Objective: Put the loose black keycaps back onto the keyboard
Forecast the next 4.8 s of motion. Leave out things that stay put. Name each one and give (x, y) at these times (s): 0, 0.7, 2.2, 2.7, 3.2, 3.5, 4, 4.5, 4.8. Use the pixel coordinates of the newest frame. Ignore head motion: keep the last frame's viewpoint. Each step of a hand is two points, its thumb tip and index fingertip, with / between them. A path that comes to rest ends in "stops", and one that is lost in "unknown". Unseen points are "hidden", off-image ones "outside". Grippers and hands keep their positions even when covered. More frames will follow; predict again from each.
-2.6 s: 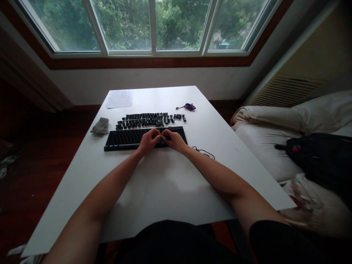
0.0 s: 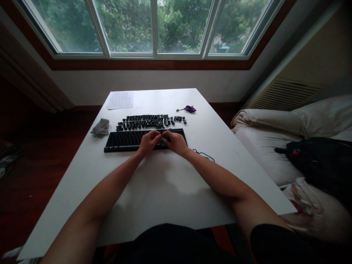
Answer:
wire keycap puller: (164, 137) (164, 137) hidden hidden hidden hidden hidden (170, 118) (171, 114)
black keycap: (161, 136) (161, 136) (167, 124) (168, 123) (168, 123) (168, 123) (167, 124) stops
left hand: (160, 136)/(160, 136) (159, 135)/(160, 136) (165, 148)/(165, 145) stops
right hand: (162, 140)/(163, 136) (164, 140)/(164, 135) (168, 127)/(168, 125) (172, 126)/(172, 125) (172, 125)/(173, 123) (171, 126)/(172, 124) (167, 128)/(168, 125) (167, 123)/(168, 121) (170, 117)/(169, 123)

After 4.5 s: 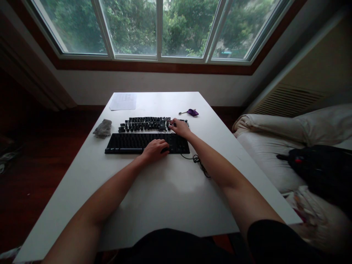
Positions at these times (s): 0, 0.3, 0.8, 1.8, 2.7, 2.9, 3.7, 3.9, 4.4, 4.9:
wire keycap puller: (174, 121) (176, 117) (180, 129) (180, 137) (188, 135) (188, 135) (182, 133) (179, 133) (174, 136) (174, 137)
black keycap: hidden hidden hidden (180, 142) (183, 142) (182, 141) (175, 138) (172, 137) (166, 138) (167, 137)
left hand: (168, 152)/(168, 149) (168, 151)/(168, 149) (167, 147)/(166, 145) (168, 152)/(167, 147) (168, 152)/(167, 147) (168, 152)/(167, 147) (168, 145)/(169, 143) (167, 142)/(167, 141) (163, 141)/(163, 140) (164, 140)/(165, 139)
right hand: (170, 126)/(172, 124) (175, 121)/(173, 126) (180, 131)/(180, 135) (178, 138)/(179, 141) (185, 140)/(181, 141) (185, 139)/(181, 141) (179, 137)/(174, 136) (176, 136)/(171, 135) (170, 140)/(166, 138) (170, 139)/(166, 137)

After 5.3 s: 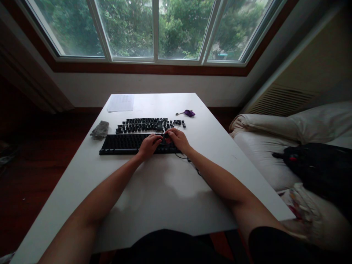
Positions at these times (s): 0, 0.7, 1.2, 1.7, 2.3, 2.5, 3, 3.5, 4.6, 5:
wire keycap puller: (168, 134) (168, 134) (170, 134) (167, 140) (168, 137) (174, 127) (172, 127) (174, 122) (180, 137) (188, 135)
black keycap: (165, 136) (161, 136) (160, 136) (162, 138) (163, 136) (171, 129) stops
left hand: (161, 141)/(163, 139) (158, 138)/(159, 136) (160, 137)/(159, 137) (161, 138)/(161, 139) (158, 137)/(159, 137) (161, 143)/(162, 142) (163, 148)/(165, 149) (164, 149)/(164, 149) (165, 153)/(166, 149) (165, 152)/(165, 149)
right hand: (168, 132)/(166, 134) (169, 132)/(167, 134) (169, 134)/(166, 137) (162, 143)/(162, 138) (166, 138)/(165, 135) (171, 131)/(171, 129) (170, 131)/(170, 129) (170, 125)/(171, 127) (176, 140)/(177, 142) (184, 138)/(181, 139)

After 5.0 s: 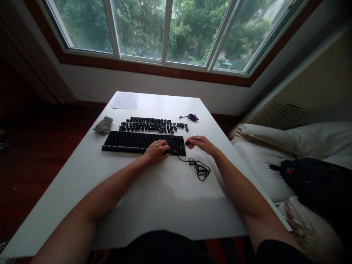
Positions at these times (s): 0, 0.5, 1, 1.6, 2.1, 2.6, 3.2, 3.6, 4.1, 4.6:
wire keycap puller: (194, 139) (188, 138) (182, 140) (182, 141) (177, 143) (183, 133) (183, 128) (184, 125) (186, 136) (183, 147)
black keycap: (188, 144) (180, 142) (174, 143) (170, 143) (171, 143) (180, 133) (177, 131) stops
left hand: (169, 154)/(170, 151) (171, 148)/(171, 142) (169, 146)/(173, 143) (171, 145)/(171, 139) (172, 146)/(170, 143) (170, 149)/(171, 147) (171, 156)/(171, 155) (171, 156)/(171, 154) (171, 155)/(171, 154) (173, 155)/(174, 147)
right hand: (190, 141)/(186, 142) (183, 140)/(179, 140) (179, 141)/(175, 141) (181, 137)/(179, 140) (174, 146)/(173, 142) (180, 136)/(179, 132) (179, 134)/(178, 131) (181, 127)/(181, 128) (185, 138)/(186, 142) (180, 147)/(185, 151)

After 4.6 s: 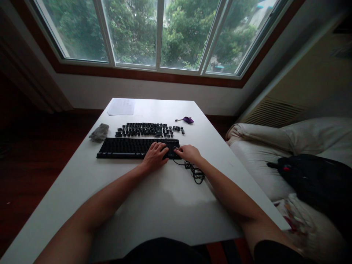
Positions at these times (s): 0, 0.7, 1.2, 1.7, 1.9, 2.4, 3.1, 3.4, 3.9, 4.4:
wire keycap puller: (178, 150) (177, 149) (178, 150) (176, 149) (177, 150) (184, 140) (178, 131) (165, 126) (112, 141) (103, 143)
long black keycap: (176, 153) (176, 153) (176, 153) (176, 153) (176, 152) (182, 140) (177, 136) stops
left hand: (168, 158)/(169, 151) (169, 158)/(167, 146) (170, 159)/(168, 146) (169, 159)/(168, 146) (169, 159)/(167, 147) (169, 159)/(168, 147) (173, 163)/(174, 150) (132, 147)/(135, 142) (108, 150)/(113, 149) (110, 151)/(112, 149)
right hand: (175, 150)/(180, 154) (178, 151)/(181, 153) (178, 151)/(182, 152) (178, 152)/(182, 154) (178, 152)/(182, 154) (182, 140)/(186, 143) (176, 131)/(181, 131) (163, 128)/(165, 131) (112, 145)/(113, 146) (102, 148)/(104, 148)

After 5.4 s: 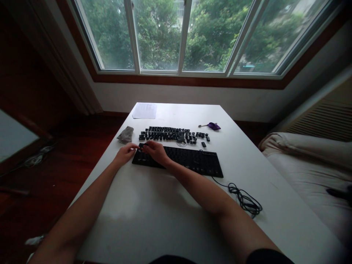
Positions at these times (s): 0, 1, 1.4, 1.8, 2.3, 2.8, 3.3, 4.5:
wire keycap puller: (145, 145) (154, 139) (153, 140) (153, 140) (152, 142) (148, 144) (145, 151) (143, 150)
left hand: (136, 151)/(139, 148) (143, 150)/(145, 145) (142, 150)/(144, 148) (142, 151)/(145, 150) (144, 150)/(147, 146) (140, 146)/(142, 144) (137, 145)/(138, 141) (138, 143)/(139, 140)
right hand: (143, 147)/(144, 147) (150, 142)/(151, 142) (149, 144)/(149, 144) (150, 143)/(150, 144) (149, 145)/(150, 145) (149, 146)/(148, 146) (142, 153)/(142, 152) (142, 152)/(143, 152)

